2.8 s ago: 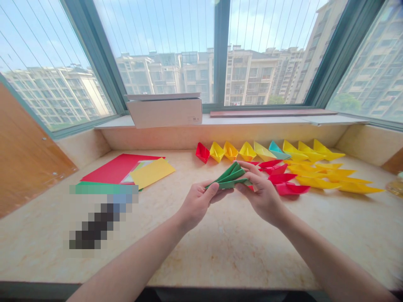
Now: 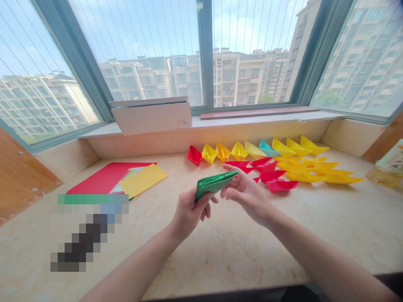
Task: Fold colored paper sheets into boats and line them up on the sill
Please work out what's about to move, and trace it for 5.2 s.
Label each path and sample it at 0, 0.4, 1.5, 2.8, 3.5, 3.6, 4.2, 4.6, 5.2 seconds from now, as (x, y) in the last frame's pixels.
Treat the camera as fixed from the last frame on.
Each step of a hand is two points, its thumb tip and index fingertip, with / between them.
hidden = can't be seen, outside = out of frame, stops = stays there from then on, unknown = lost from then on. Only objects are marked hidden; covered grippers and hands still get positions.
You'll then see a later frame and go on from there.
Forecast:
green paper boat: (214, 184) (220, 187) (206, 176) (217, 206) (219, 207) (218, 208) (215, 209) (217, 210) (214, 204)
left hand: (212, 193)/(213, 199) (216, 197)/(219, 204) (197, 178)/(204, 174) (201, 186)/(211, 191) (203, 185)/(212, 184) (203, 184)/(211, 185) (202, 186)/(211, 188) (206, 187)/(213, 188) (202, 180)/(209, 183)
right hand: (224, 189)/(225, 170) (226, 185)/(227, 193) (227, 195)/(214, 182) (227, 203)/(211, 191) (233, 204)/(212, 195) (234, 204)/(211, 195) (236, 210)/(205, 202) (238, 210)/(207, 201) (219, 216)/(206, 197)

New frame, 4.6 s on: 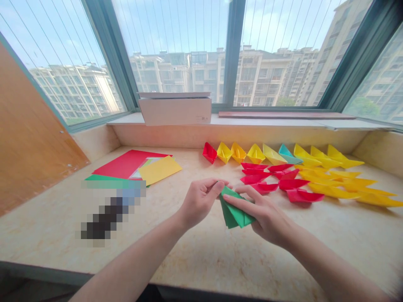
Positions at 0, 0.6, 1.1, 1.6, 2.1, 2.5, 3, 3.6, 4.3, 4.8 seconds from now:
green paper boat: (235, 209) (231, 202) (233, 200) (245, 192) (239, 201) (242, 206) (244, 204) (231, 179) (233, 185) (237, 188)
left hand: (226, 183)/(232, 186) (222, 177)/(227, 180) (226, 181)/(227, 180) (233, 191)/(231, 195) (241, 202)/(238, 209) (248, 208)/(245, 217) (240, 193)/(241, 211) (230, 184)/(228, 178) (234, 192)/(232, 188) (234, 196)/(225, 190)
right hand: (255, 213)/(224, 198) (236, 215)/(224, 194) (241, 217)/(230, 189) (255, 185)/(247, 166) (244, 186)/(239, 199) (246, 184)/(254, 203) (249, 180)/(250, 200) (237, 194)/(234, 172) (236, 202)/(230, 177) (245, 207)/(237, 181)

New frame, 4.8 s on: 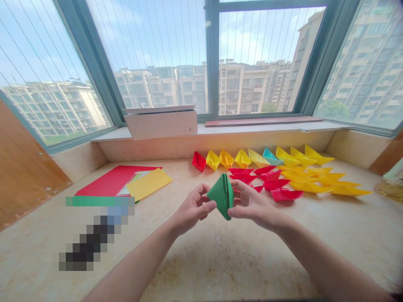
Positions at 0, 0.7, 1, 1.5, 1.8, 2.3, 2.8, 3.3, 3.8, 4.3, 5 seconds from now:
green paper boat: (222, 195) (221, 194) (218, 206) (217, 202) (223, 191) (221, 188) (221, 187) (222, 194) (225, 214) (223, 207) (222, 201)
left hand: (219, 203)/(212, 199) (225, 207)/(216, 185) (222, 199)/(219, 198) (221, 207)/(222, 207) (221, 211)/(218, 182) (222, 201)/(211, 178) (219, 197)/(213, 178) (226, 209)/(219, 191) (230, 212)/(229, 201) (221, 203)/(219, 197) (215, 208)/(209, 195)
right hand: (229, 212)/(222, 188) (221, 206)/(230, 194) (220, 206)/(217, 198) (224, 203)/(222, 204) (236, 199)/(226, 195) (238, 199)/(224, 194) (232, 198)/(224, 189) (228, 199)/(225, 180) (223, 198)/(221, 198) (238, 187)/(236, 186) (224, 219)/(239, 189)

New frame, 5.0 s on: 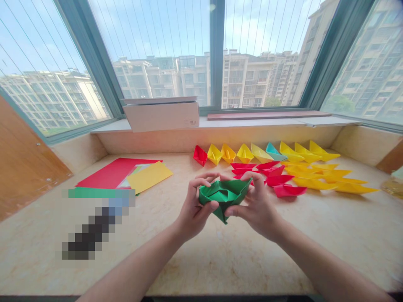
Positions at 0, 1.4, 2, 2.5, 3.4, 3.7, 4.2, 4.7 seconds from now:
green paper boat: (224, 196) (222, 190) (226, 196) (216, 189) (217, 200) (219, 196) (221, 202) (219, 197)
left hand: (216, 203)/(211, 189) (215, 200)/(214, 179) (222, 203)/(227, 192) (213, 196)/(213, 179) (224, 206)/(229, 193) (221, 200)/(226, 200) (208, 190)/(221, 213) (212, 188)/(211, 193)
right hand: (226, 215)/(242, 184) (230, 197)/(238, 178) (235, 195)/(238, 175) (233, 190)/(232, 181) (231, 195)/(229, 185) (228, 194)/(228, 191) (225, 200)/(231, 203) (226, 197)/(230, 202)

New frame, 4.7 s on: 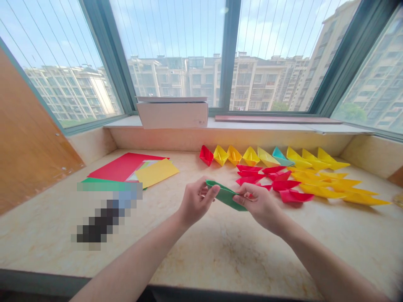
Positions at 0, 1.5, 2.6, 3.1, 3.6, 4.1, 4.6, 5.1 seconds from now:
green paper boat: (225, 196) (226, 192) (218, 196) (224, 185) (217, 179) (222, 182) (231, 184) (239, 194)
left hand: (220, 187)/(218, 192) (237, 203)/(229, 219) (232, 195)/(224, 215) (231, 198)/(228, 205) (227, 190)/(219, 190) (227, 195)/(223, 193) (227, 198)/(231, 196) (238, 218)/(243, 210)
right hand: (232, 196)/(236, 202) (236, 189)/(236, 200) (234, 188)/(239, 202) (238, 180)/(241, 200) (227, 197)/(225, 180) (233, 198)/(227, 177) (228, 203)/(224, 186) (232, 202)/(228, 197)

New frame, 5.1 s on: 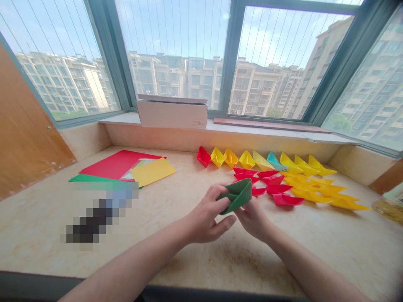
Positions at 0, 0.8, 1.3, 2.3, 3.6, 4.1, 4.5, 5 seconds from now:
green paper boat: (236, 196) (219, 185) (214, 193) (217, 201) (249, 192) (242, 187) (222, 176) (218, 172)
left hand: (235, 219)/(239, 211) (215, 193)/(219, 185) (215, 200)/(222, 197) (222, 208)/(226, 211) (230, 202)/(237, 197) (228, 199)/(235, 198) (211, 181)/(212, 176) (202, 172)/(191, 158)
right hand: (229, 204)/(225, 198) (228, 204)/(220, 190) (226, 208)/(218, 191) (222, 220)/(209, 202) (261, 174)/(239, 177) (257, 174)/(238, 180) (249, 174)/(244, 165) (233, 186)/(232, 178)

